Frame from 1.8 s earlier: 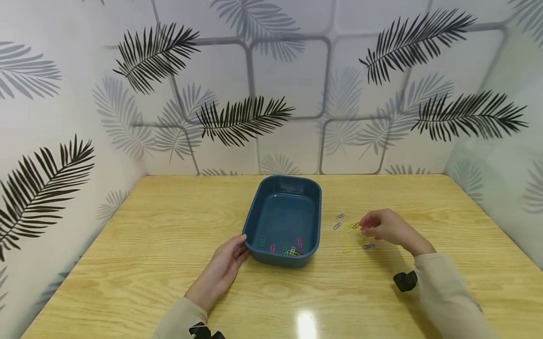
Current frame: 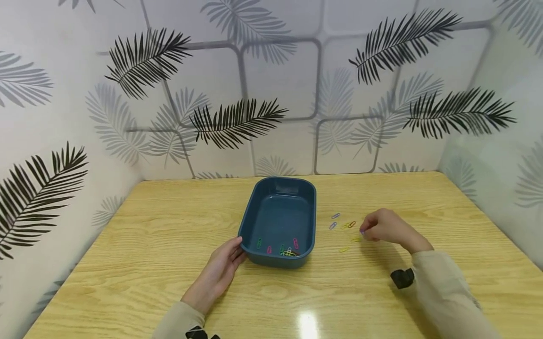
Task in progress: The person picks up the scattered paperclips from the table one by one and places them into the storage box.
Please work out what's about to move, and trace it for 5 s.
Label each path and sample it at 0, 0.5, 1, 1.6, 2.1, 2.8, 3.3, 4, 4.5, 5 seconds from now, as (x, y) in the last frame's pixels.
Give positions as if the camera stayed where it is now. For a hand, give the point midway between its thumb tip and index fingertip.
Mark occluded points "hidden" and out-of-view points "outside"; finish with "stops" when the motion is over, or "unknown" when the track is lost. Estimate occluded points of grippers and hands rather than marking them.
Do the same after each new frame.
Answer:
blue paperclip: (362, 234) (346, 216) (329, 217) (302, 231) (296, 236) hidden hidden hidden hidden hidden
right hand: (357, 230) (340, 214) (325, 213) (301, 223) (295, 230) (295, 228) (314, 202) (329, 210) unknown

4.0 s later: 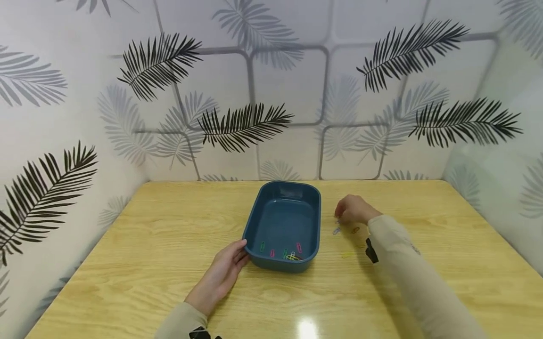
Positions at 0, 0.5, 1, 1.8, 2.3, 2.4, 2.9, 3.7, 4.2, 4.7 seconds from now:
blue paperclip: (339, 220) (338, 219) (337, 218) (341, 213) (327, 210) (324, 212) (304, 224) (301, 228) (301, 227) (290, 247)

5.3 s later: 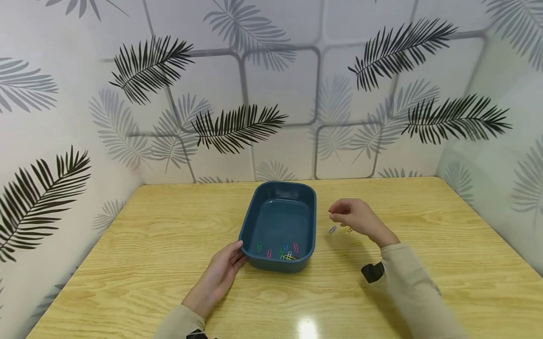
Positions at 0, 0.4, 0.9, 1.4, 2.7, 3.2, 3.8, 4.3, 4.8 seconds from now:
red paperclip: (351, 228) (351, 228) (350, 229) (353, 231) (349, 225) (344, 225) (332, 222) (321, 223) (309, 229)
right hand: (326, 212) (341, 219) (345, 227) (347, 228) (343, 219) (338, 217) (327, 211) (318, 215) (306, 221)

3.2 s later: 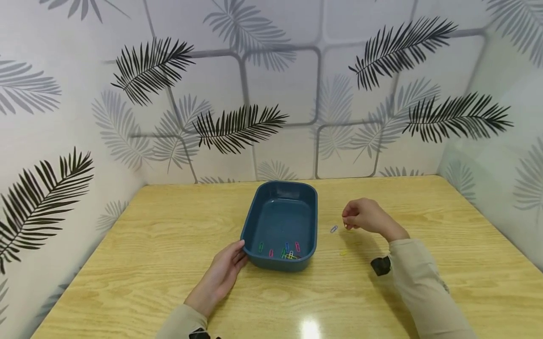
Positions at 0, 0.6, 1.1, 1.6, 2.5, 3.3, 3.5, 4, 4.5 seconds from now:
red paperclip: (345, 224) (333, 221) (322, 223) (310, 228) (300, 236) (295, 248) stops
right hand: (339, 216) (328, 211) (319, 214) (307, 221) (298, 229) (305, 222) (318, 215) (334, 228) (338, 242)

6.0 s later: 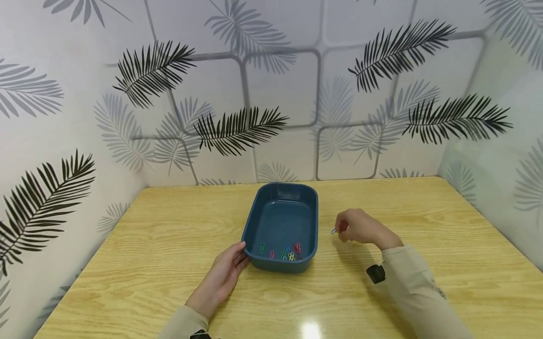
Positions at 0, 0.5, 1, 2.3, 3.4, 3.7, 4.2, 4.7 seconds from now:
yellow paperclip: (340, 234) (336, 226) (326, 223) (300, 239) (296, 257) stops
right hand: (335, 230) (329, 223) (315, 223) (299, 229) (308, 222) (330, 220) (348, 227) (352, 236)

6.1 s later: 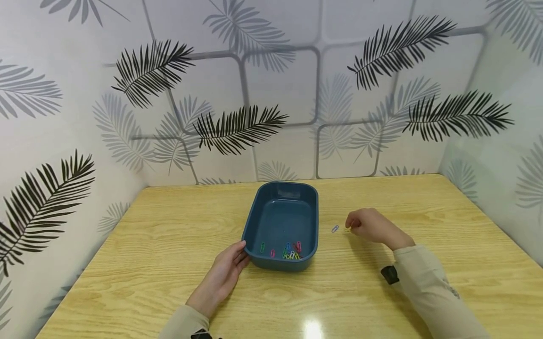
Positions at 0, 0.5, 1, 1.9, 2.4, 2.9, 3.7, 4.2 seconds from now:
yellow paperclip: (350, 230) (345, 225) (338, 222) (310, 235) (303, 242) (301, 241) (292, 255) (292, 255)
right hand: (344, 224) (340, 219) (329, 217) (308, 228) (301, 233) (300, 232) (310, 216) (329, 209)

